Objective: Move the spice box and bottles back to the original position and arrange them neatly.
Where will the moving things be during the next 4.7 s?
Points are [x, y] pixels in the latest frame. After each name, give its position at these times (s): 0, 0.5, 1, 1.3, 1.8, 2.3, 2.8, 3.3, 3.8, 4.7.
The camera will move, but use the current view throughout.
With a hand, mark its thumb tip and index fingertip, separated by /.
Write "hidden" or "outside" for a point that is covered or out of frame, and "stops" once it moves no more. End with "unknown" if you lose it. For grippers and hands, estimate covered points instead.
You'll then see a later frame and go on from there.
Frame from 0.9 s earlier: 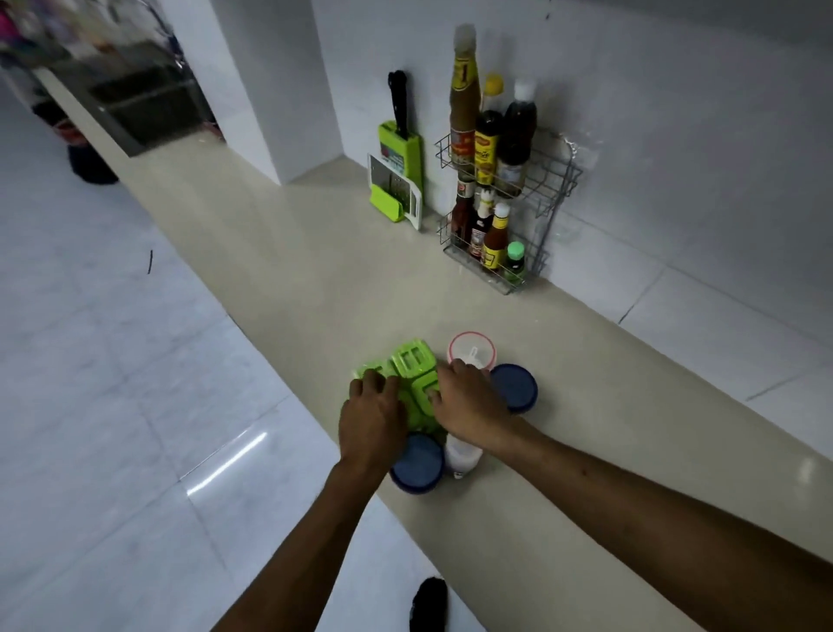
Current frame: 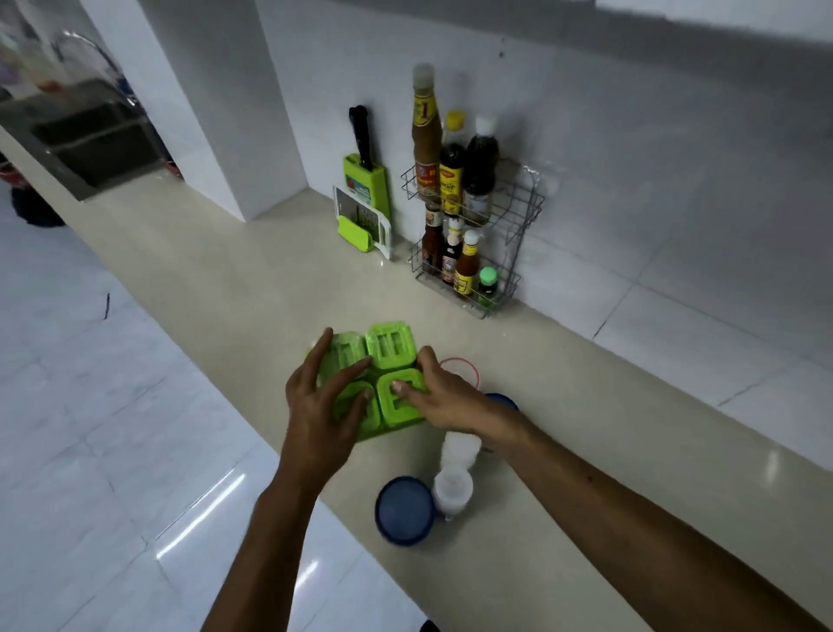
green four-compartment spice box: [368, 381] [683, 454] [725, 449] [712, 434] [730, 436] stops
white jar with red-rimmed lid: [458, 374] [458, 374] [458, 374] [458, 374] [458, 374] [476, 383] [495, 384] [777, 541] outside outside
white jar with blue lid: [501, 405] [501, 405] [501, 405] [501, 405] [501, 405] [499, 425] [532, 425] outside outside outside
left hand: [364, 390]/[366, 360] [708, 475]/[687, 427] [727, 464]/[753, 432] [709, 442]/[716, 417] [717, 422]/[714, 408] [478, 402]/[504, 374] [503, 414]/[526, 372] [808, 569]/outside outside [781, 506]/[793, 478]
right hand: [393, 383]/[411, 371] [779, 481]/[776, 482] [781, 488]/[785, 482] [763, 476]/[767, 462] [788, 483]/[783, 494] [517, 464]/[515, 403] [527, 453]/[545, 393] outside outside [826, 514]/outside

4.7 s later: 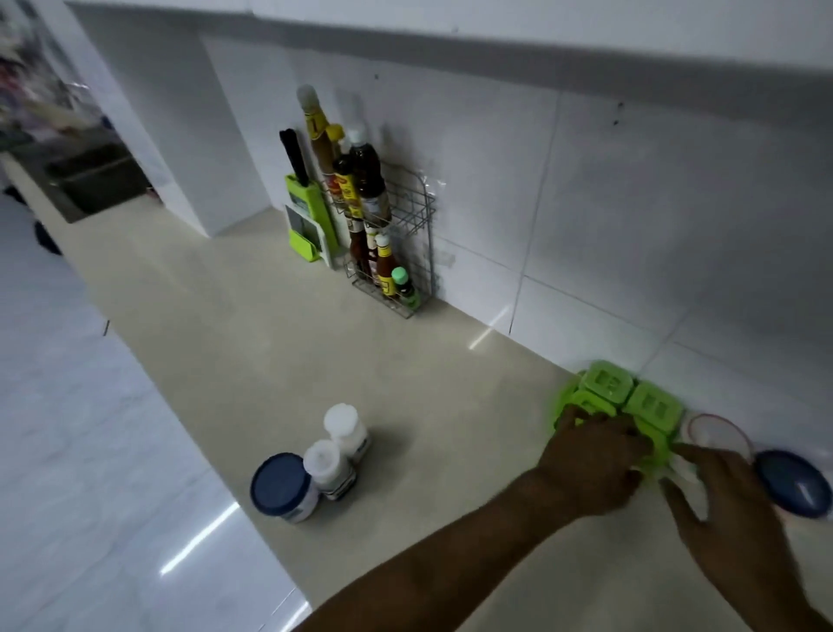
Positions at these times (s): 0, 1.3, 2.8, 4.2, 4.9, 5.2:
white jar with blue lid: [284, 487] [659, 595] outside stops
small white-capped bottle with dark label: [329, 469] [717, 617] outside outside stops
small white shaker bottle: [346, 431] [346, 431] [346, 431] hidden outside outside
left hand: [624, 478]/[638, 451] outside/[640, 555] outside unknown
right hand: [663, 485]/[677, 456] [716, 626]/[717, 574] outside unknown

